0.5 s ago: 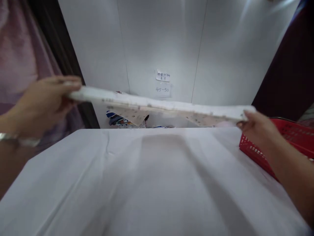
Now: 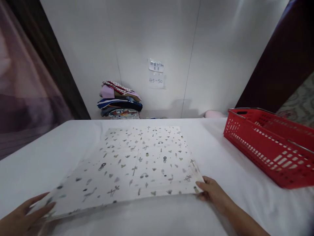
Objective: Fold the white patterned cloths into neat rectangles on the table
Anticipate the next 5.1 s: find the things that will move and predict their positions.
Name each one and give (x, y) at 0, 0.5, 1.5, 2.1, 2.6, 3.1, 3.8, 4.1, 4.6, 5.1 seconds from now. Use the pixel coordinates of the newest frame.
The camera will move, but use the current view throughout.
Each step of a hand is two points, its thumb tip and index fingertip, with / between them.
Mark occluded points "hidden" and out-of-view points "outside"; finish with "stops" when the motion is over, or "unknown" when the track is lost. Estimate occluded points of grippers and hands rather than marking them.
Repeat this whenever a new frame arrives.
right hand: (195, 181)/(195, 182) (200, 165)/(203, 170) (189, 150)/(188, 151) (189, 150)/(189, 152) (188, 148)/(188, 151) (190, 148)/(189, 151) (189, 147)/(188, 149) (188, 148)/(187, 150) (190, 150)/(190, 152) (190, 148)/(189, 149)

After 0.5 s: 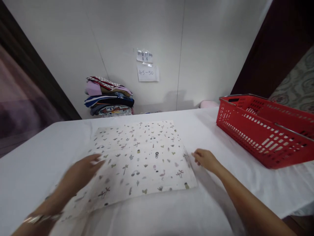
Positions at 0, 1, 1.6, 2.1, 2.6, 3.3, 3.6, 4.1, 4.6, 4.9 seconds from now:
white patterned cloth: (135, 156) (130, 154) (131, 151) stops
right hand: (191, 155)/(194, 160) (181, 142)/(181, 143) (182, 142)/(181, 144) (181, 140)/(180, 143) (182, 140)/(181, 143) (181, 139)/(181, 141) (180, 140)/(179, 142) (183, 142)/(183, 144) (183, 140)/(181, 141) (181, 139)/(181, 137)

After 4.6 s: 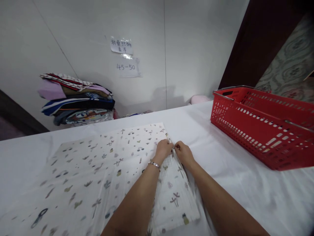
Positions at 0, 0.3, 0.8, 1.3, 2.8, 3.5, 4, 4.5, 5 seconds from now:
left hand: (171, 145)/(171, 148) (171, 144)/(172, 149) (166, 138)/(168, 141) (167, 137)/(166, 137) (163, 132)/(164, 132) (164, 130)/(164, 131) (164, 131)/(165, 132) (163, 128)/(163, 123) (165, 129)/(165, 127)
right hand: (176, 147)/(175, 148) (174, 146)/(174, 144) (175, 149)/(173, 142) (174, 150)/(171, 142) (173, 150)/(169, 144) stops

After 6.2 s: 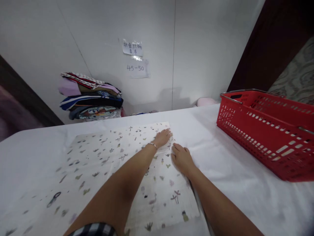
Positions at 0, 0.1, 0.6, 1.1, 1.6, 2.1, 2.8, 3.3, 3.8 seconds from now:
white patterned cloth: (113, 170) (115, 170) (109, 177) (84, 211) (84, 211) (83, 209) (74, 220) (82, 212) (75, 219)
left hand: (171, 135)/(171, 132) (168, 137)/(168, 133) (135, 219)/(140, 196) outside/(172, 219) (189, 209)/(188, 211) (190, 206)/(192, 205) (192, 213)/(197, 204) (182, 196)/(188, 186) (186, 204)/(193, 196)
right hand: (173, 153)/(170, 149) (173, 154)/(170, 149) (174, 154)/(171, 149) (198, 196)/(197, 197) (199, 204)/(200, 212) (198, 207)/(201, 215) (200, 214)/(203, 217) (199, 208)/(204, 218) (195, 213)/(203, 217)

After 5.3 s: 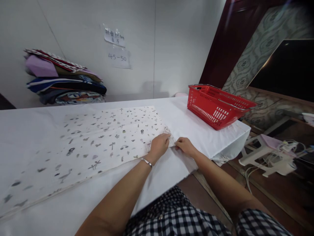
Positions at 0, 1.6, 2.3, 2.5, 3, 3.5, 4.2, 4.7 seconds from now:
white patterned cloth: (111, 136) (116, 135) (119, 131) (120, 130) (119, 132) stops
left hand: (167, 140)/(171, 136) (164, 131)/(167, 132) (165, 129)/(167, 131) (162, 129)/(164, 131) (165, 130)/(169, 129) (162, 129)/(160, 127) (161, 122)/(158, 123) (161, 122)/(160, 121)

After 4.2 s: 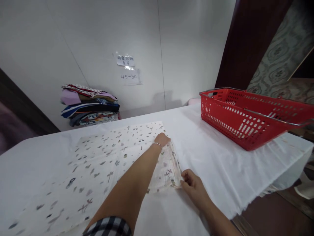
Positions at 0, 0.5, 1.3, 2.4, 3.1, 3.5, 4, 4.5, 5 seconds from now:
white patterned cloth: (117, 159) (117, 158) (118, 161) (116, 174) (114, 171) (113, 169) stops
left hand: (169, 140)/(166, 140) (169, 139)/(168, 138) (171, 146)/(172, 144) (71, 235)/(81, 223) (129, 205)/(132, 202) (133, 199)/(136, 198) (131, 195)/(136, 193) (131, 198)/(136, 198) (131, 197)/(134, 197)

